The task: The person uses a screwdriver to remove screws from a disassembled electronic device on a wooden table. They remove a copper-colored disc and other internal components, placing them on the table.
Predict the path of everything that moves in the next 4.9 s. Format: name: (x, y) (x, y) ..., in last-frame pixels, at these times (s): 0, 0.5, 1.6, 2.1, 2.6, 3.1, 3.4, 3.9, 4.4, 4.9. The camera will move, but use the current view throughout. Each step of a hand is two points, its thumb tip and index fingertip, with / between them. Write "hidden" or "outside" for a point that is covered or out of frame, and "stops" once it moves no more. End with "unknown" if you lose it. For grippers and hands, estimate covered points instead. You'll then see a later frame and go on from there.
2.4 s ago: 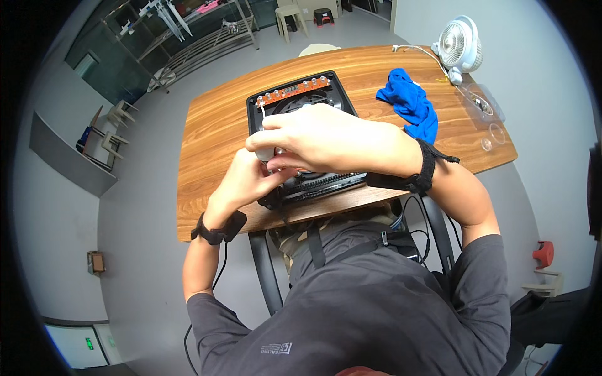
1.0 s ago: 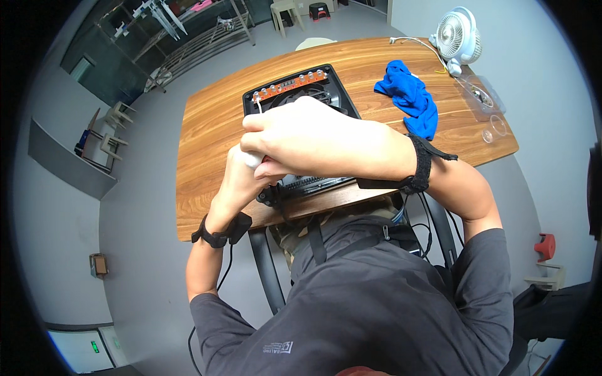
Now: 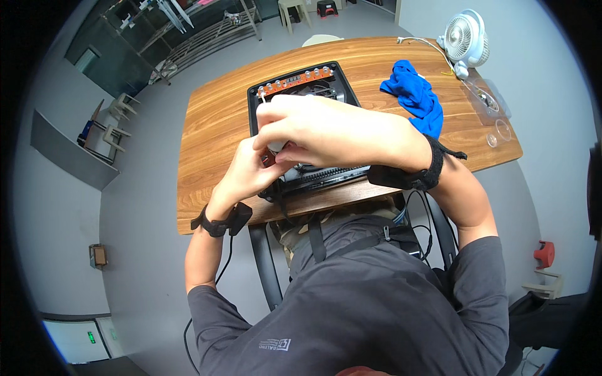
red and white screwdriver: (275, 150) (266, 139) (278, 134) (274, 146) (273, 142) (267, 149) (272, 144) (273, 140) (287, 134) (291, 128)
left hand: (293, 162)/(289, 145) (291, 154)/(287, 141) (287, 152)/(281, 132) (285, 162)/(279, 138) (285, 162)/(280, 146) (287, 166)/(281, 149) (292, 162)/(288, 146) (293, 173)/(292, 151) (296, 165)/(294, 157) (294, 164)/(290, 161)
right hand: (280, 164)/(259, 145) (266, 154)/(263, 128) (281, 148)/(273, 120) (281, 154)/(261, 132) (279, 155)/(267, 128) (279, 163)/(265, 136) (274, 160)/(266, 133) (275, 157)/(268, 131) (286, 150)/(277, 123) (289, 147)/(279, 118)

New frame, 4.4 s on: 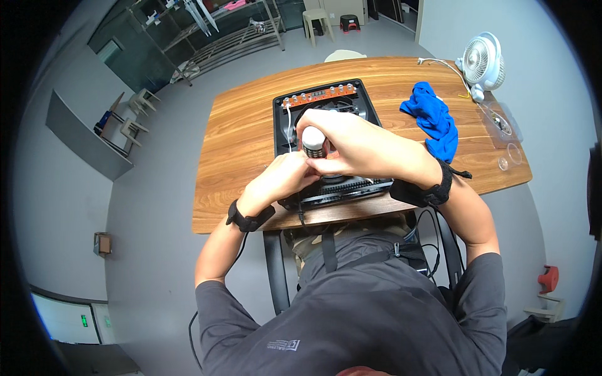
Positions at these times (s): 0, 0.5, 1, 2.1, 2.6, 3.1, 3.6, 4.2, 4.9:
red and white screwdriver: (315, 147) (319, 142) (324, 134) (332, 131) (334, 130) (335, 133) (338, 120) (353, 72) (354, 89)
left hand: (318, 177)/(316, 169) (315, 176)/(312, 172) (259, 153)/(257, 154) (259, 164)/(259, 161) (259, 161)/(259, 158) (272, 175)/(270, 170) (265, 185)/(263, 180) (288, 125)/(290, 116) (356, 109)/(358, 102)
right hand: (313, 162)/(307, 135) (316, 159)/(309, 131) (320, 149)/(315, 123) (325, 148)/(322, 117) (325, 148)/(324, 118) (327, 149)/(324, 119) (332, 135)/(328, 107) (341, 69)/(346, 49) (343, 88)/(349, 69)

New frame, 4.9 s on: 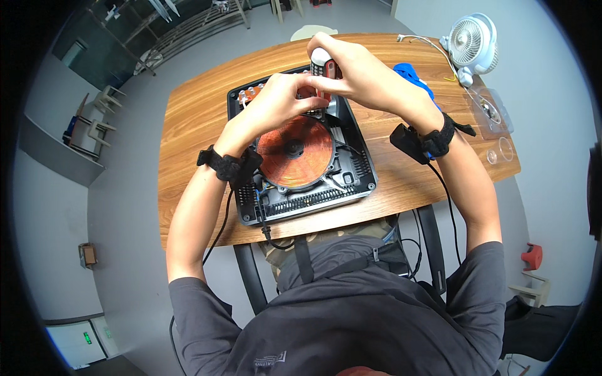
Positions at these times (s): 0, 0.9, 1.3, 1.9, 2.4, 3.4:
left hand: (324, 103)/(327, 93) (327, 104)/(319, 93) (332, 101)/(318, 90) (329, 97)/(314, 83) (329, 100)/(315, 85) (324, 97)/(322, 88)
right hand: (305, 82)/(314, 55) (308, 83)/(313, 57) (305, 66)/(326, 49) (304, 65)/(320, 49) (295, 69)/(318, 54) (309, 74)/(316, 54)

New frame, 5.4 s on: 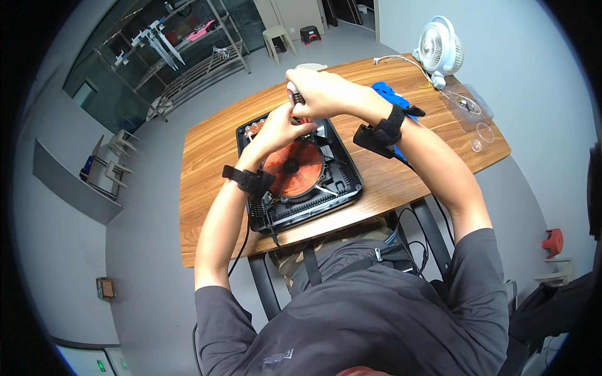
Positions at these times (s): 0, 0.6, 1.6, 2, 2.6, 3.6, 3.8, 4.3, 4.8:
red and white screwdriver: (301, 111) (302, 110) (303, 98) (280, 101) (290, 111) (351, 144) (350, 146) (335, 147) (335, 147)
small metal screw: hidden hidden hidden (282, 143) (229, 186) (231, 188) hidden hidden hidden
left hand: (314, 125)/(307, 120) (312, 127)/(308, 119) (297, 145)/(301, 135) (278, 145)/(276, 144) (226, 186)/(224, 185) (225, 185)/(220, 181) (239, 182)/(235, 176) (272, 190)/(270, 177) (271, 193)/(278, 165)
right hand: (295, 106)/(298, 88) (292, 105)/(293, 86) (283, 93)/(290, 72) (268, 92)/(280, 73) (327, 78)/(340, 66) (357, 127)/(367, 114) (354, 130)/(363, 119) (339, 128)/(342, 109) (332, 163)/(306, 142)

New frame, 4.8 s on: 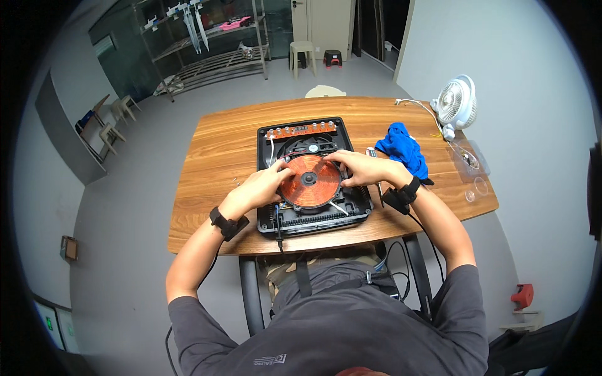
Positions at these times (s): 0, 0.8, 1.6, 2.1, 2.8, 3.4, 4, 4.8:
copper coil disc: (309, 180) (309, 171) (316, 164) stops
left hand: (278, 199)/(293, 174) (279, 195)/(296, 168) (287, 181)/(297, 159) (283, 191)/(280, 188) (283, 192)/(280, 188) (282, 193)/(282, 189) (282, 193)/(281, 189) (279, 185)/(279, 182)
right hand: (343, 185)/(324, 160) (326, 157)/(323, 148) (338, 157)/(336, 144) (338, 160)/(338, 142) (338, 177)/(339, 146) (337, 180)/(339, 148) (330, 195)/(320, 160) (330, 197)/(316, 160)

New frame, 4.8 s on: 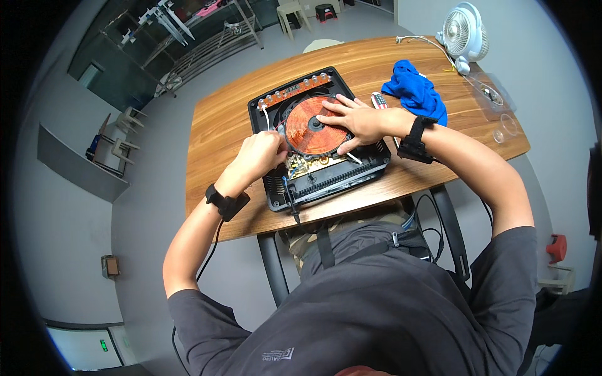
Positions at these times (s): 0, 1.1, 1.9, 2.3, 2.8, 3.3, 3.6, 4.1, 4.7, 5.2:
left hand: (282, 153)/(282, 150) (281, 161)/(279, 159) (274, 153)/(272, 151) (281, 167)/(277, 164) (283, 163)/(281, 161) (272, 141)/(267, 141) (272, 142)/(265, 142) (267, 135)/(262, 134) (281, 148)/(281, 128) (284, 135)/(293, 119)

